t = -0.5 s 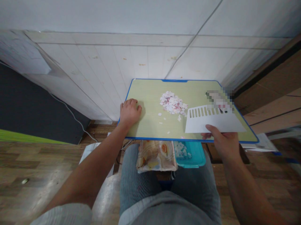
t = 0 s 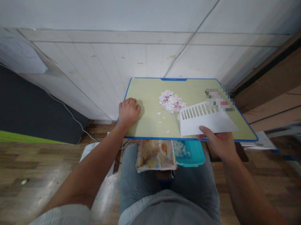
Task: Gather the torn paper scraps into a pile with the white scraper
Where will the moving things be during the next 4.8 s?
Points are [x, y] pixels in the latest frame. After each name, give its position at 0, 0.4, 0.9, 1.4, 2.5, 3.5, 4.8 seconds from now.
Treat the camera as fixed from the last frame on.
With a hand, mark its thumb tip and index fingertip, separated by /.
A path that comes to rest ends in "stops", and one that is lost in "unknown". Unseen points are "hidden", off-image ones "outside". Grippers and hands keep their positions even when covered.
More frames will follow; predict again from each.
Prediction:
white slotted plastic scraper: [205, 119] [213, 121] [217, 108] [207, 110] [184, 93] [214, 112] [213, 113]
right hand: [200, 126]/[203, 129] [205, 126]/[211, 130] [208, 115]/[210, 117] [200, 115]/[202, 115] [180, 99]/[181, 101] [211, 117]/[212, 121] [201, 121]/[205, 122]

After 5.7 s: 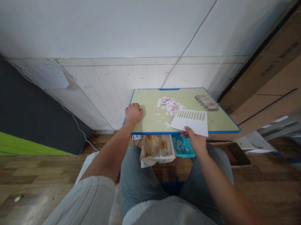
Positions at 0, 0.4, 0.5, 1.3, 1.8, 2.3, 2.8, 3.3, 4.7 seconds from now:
white slotted plastic scraper: [191, 121] [190, 120] [191, 119] [188, 115] [195, 114] [191, 114] [188, 115] hidden [194, 115]
left hand: [140, 109]/[140, 108] [140, 109]/[140, 108] [140, 109]/[140, 108] [140, 109]/[139, 108] [142, 100]/[140, 97] stops
right hand: [184, 126]/[184, 129] [183, 124]/[183, 128] [183, 124]/[183, 129] [184, 120]/[185, 121] [188, 118]/[191, 121] unknown

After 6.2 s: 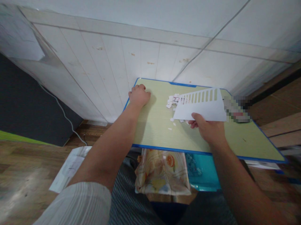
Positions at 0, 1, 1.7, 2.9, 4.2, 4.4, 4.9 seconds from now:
white slotted plastic scraper: [200, 106] [204, 114] [211, 114] [204, 117] [215, 116] [212, 117] [215, 119]
left hand: [147, 93]/[146, 89] [147, 93]/[146, 89] [147, 93]/[146, 89] [147, 93]/[146, 89] [157, 96]/[158, 88] [175, 118]/[177, 105] [175, 125]/[179, 107]
right hand: [191, 115]/[191, 122] [195, 124]/[195, 134] [199, 121]/[198, 130] [196, 126]/[198, 136] [203, 125]/[203, 136] [202, 125]/[201, 134] [203, 125]/[204, 137]

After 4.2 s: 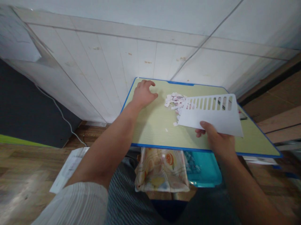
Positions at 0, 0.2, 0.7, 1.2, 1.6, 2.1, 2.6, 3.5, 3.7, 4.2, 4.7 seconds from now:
white slotted plastic scraper: [212, 114] [209, 114] [212, 116] [208, 112] [205, 114] [213, 118] [207, 118] [217, 119] [217, 122] [218, 124] [221, 124]
left hand: [155, 95]/[155, 87] [173, 117]/[175, 104] [173, 124]/[177, 105] [165, 99]/[162, 94] [157, 93]/[152, 90] [152, 99]/[151, 94] [138, 108]/[133, 104] stops
right hand: [200, 123]/[201, 133] [199, 123]/[198, 131] [201, 123]/[202, 134] [200, 120]/[200, 126] [196, 123]/[197, 131] [206, 123]/[207, 124] [200, 124]/[201, 126] [208, 124]/[210, 126] [209, 126]/[211, 127] [216, 128]/[216, 128] [219, 128]/[220, 126]

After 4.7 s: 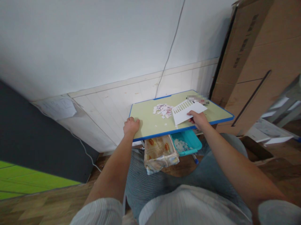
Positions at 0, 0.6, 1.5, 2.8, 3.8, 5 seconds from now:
white slotted plastic scraper: [188, 111] [186, 113] [185, 109] [183, 113] [166, 112] [188, 110]
right hand: [187, 114]/[189, 113] [187, 115]/[188, 113] [181, 114]/[183, 114] [184, 116]/[185, 114] [164, 117]/[165, 117] [187, 113]/[188, 112]

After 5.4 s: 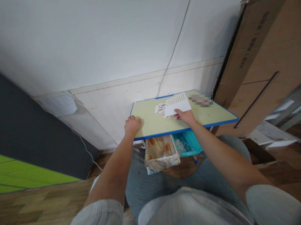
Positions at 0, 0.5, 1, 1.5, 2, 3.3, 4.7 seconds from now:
white slotted plastic scraper: [177, 105] [182, 107] [184, 108] [186, 108] [182, 108] [181, 108] [184, 107]
right hand: [174, 110]/[176, 111] [179, 112]/[180, 113] [182, 112]/[184, 112] [183, 112]/[184, 112] [180, 113]/[181, 114] [178, 113]/[180, 114] [181, 112]/[182, 114]

